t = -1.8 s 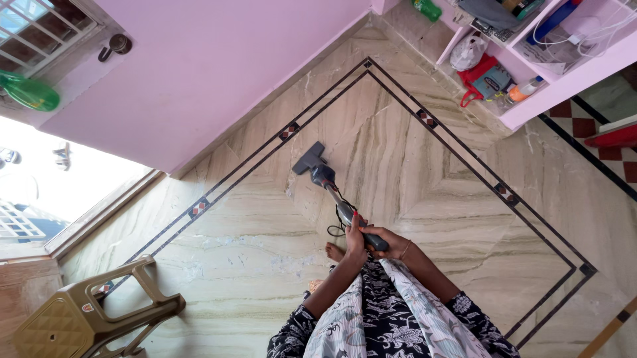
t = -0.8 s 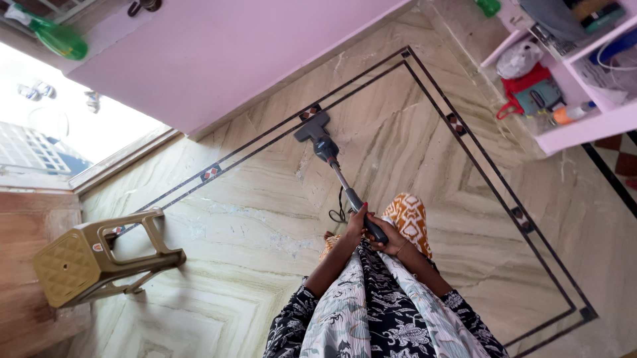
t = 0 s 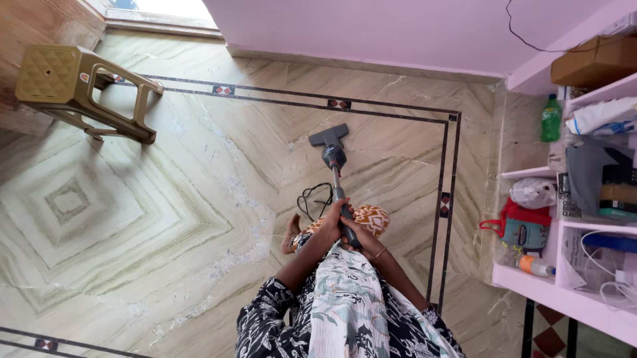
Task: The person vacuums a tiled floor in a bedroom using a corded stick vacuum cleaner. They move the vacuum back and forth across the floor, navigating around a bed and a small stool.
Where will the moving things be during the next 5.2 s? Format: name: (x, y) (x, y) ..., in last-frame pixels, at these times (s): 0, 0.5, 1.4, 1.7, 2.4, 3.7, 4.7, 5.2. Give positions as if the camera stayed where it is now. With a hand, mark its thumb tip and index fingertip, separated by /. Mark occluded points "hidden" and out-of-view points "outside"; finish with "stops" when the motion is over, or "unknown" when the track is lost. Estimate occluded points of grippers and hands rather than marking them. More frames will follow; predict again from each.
gray corded stick vacuum cleaner: (335, 166) (333, 146) (309, 108) (304, 107) (271, 72) (176, 104) (124, 88) (84, 117)
left hand: (349, 197)/(349, 204) (356, 180)/(360, 185) (339, 126)/(345, 130) (342, 122)/(351, 127) (304, 67)/(316, 70) (210, 85)/(221, 88) (155, 79)/(165, 75) (110, 87)/(129, 88)
right hand: (345, 218)/(344, 229) (362, 194)/(362, 212) (351, 129)/(359, 145) (352, 119)/(358, 133) (321, 68)/(335, 76) (226, 84)/(242, 83) (155, 66)/(171, 67) (122, 87)/(136, 84)

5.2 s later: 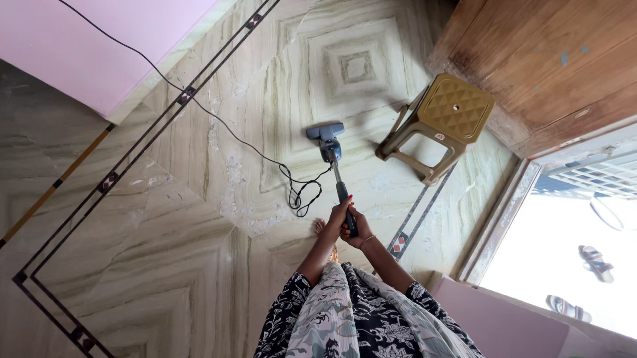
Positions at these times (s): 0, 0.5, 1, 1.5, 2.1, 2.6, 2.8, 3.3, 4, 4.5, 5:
gray corded stick vacuum cleaner: (332, 158) (322, 122) (325, 100) (321, 52) (318, 43) (301, 32) (299, 24) (294, 45) (295, 38) stops
left hand: (353, 192)/(356, 203) (342, 148)/(347, 162) (341, 127)/(345, 144) (340, 78)/(346, 92) (329, 66)/(337, 79) (310, 54)/(317, 65) (310, 55)/(315, 66) (303, 70)/(309, 81) (305, 68)/(313, 77) (298, 63)/(305, 72) (302, 69)/(306, 79)
right hand: (350, 203)/(345, 219) (340, 158)/(335, 167) (342, 136)/(337, 146) (341, 87)/(338, 95) (334, 69)/(329, 77) (310, 57)/(301, 65) (310, 58)/(302, 66) (304, 68)/(295, 76) stops

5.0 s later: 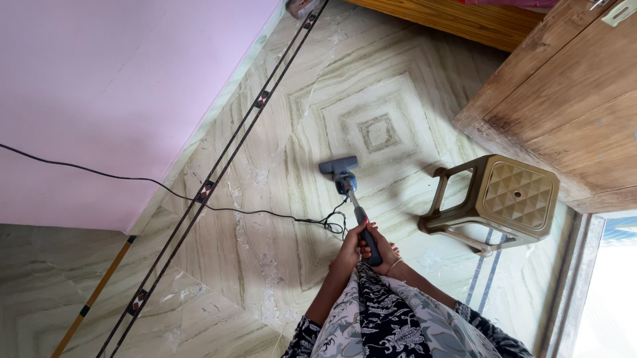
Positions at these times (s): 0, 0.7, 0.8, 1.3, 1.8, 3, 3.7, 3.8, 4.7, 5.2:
left hand: (364, 221)/(370, 230) (361, 227)/(369, 231) (363, 234)/(374, 237) (359, 221)/(367, 228) (354, 236)/(354, 249) (361, 236)/(363, 248) (361, 222)/(364, 232) (360, 233)/(364, 241) (352, 228)/(354, 244) (356, 220)/(368, 228)
right hand: (368, 225)/(362, 238) (368, 234)/(361, 244) (370, 236)/(364, 251) (364, 225)/(359, 237) (361, 240)/(354, 253) (367, 239)/(360, 251) (373, 225)/(364, 237) (372, 232)/(364, 243) (361, 230)/(356, 241) (358, 228)/(353, 236)

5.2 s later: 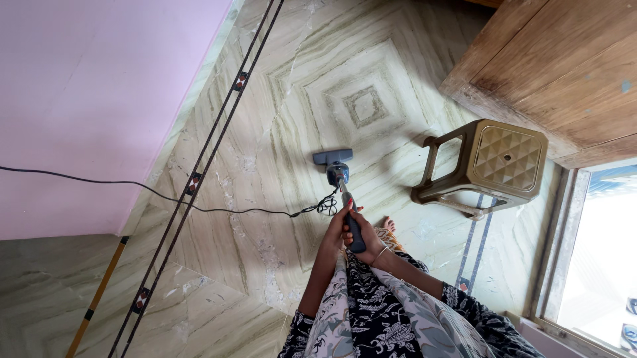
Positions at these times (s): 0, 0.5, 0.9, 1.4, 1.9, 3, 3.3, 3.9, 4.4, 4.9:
gray corded stick vacuum cleaner: (340, 181) (339, 165) (345, 188) (341, 178) (341, 172) (348, 150) (360, 152) (357, 120) (374, 135) (371, 131)
left hand: (349, 203)/(363, 210) (349, 195)/(361, 202) (357, 217)/(357, 230) (347, 210)/(349, 221) (351, 204)/(353, 215) (361, 182)/(370, 191) (374, 178)/(384, 183) (381, 136)/(388, 141) (392, 150)/(400, 154) (393, 141)/(399, 152)
right hand: (353, 212)/(348, 221) (355, 206)/(350, 219) (364, 220)/(360, 233) (354, 213)/(348, 225) (356, 208)/(353, 222) (368, 185)/(365, 199) (383, 178)/(378, 190) (387, 136)/(384, 151) (400, 151)/(399, 165) (400, 145)/(396, 155)

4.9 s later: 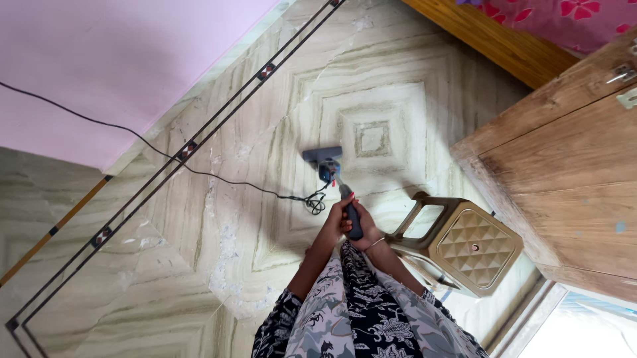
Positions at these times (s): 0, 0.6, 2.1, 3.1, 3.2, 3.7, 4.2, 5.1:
gray corded stick vacuum cleaner: (333, 176) (321, 160) (287, 166) (288, 158) (290, 155) (275, 188) (282, 172) (267, 179)
left hand: (351, 194)/(353, 206) (342, 188)/(348, 197) (290, 199)/(289, 211) (292, 189)/(293, 200) (293, 185)/(291, 200) (280, 210)/(279, 220) (290, 196)/(291, 209) (268, 209)/(273, 215)
right hand: (355, 201)/(347, 209) (344, 193)/(337, 201) (292, 205)/(282, 215) (291, 195)/(279, 203) (292, 194)/(281, 202) (281, 213)/(270, 220) (295, 201)/(281, 208) (256, 208)/(249, 216)

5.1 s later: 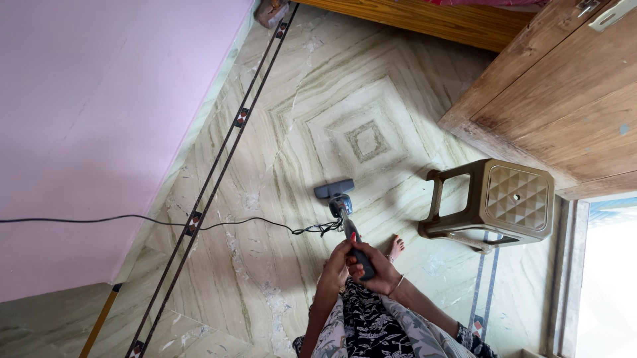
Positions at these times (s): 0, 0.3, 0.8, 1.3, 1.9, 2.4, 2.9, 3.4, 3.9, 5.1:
gray corded stick vacuum cleaner: (342, 211) (341, 204) (330, 172) (342, 217) (337, 181) (327, 131) (341, 143) (343, 136) (333, 124) (328, 122)
left hand: (348, 241)/(354, 245) (351, 238)/(360, 237) (347, 218)/(357, 221) (358, 249)/(362, 257) (356, 201)/(360, 207) (344, 148)/(348, 159) (347, 142)/(351, 154) (349, 137)/(353, 147) (352, 150)/(359, 156) (344, 141)/(348, 146)
right hand: (356, 242)/(352, 252) (356, 239)/(353, 247) (350, 219)/(349, 234) (365, 250)/(360, 263) (363, 201)/(355, 211) (345, 148)/(342, 160) (355, 140)/(352, 146) (358, 135)/(354, 142) (355, 150)/(354, 158) (345, 145)/(341, 151)

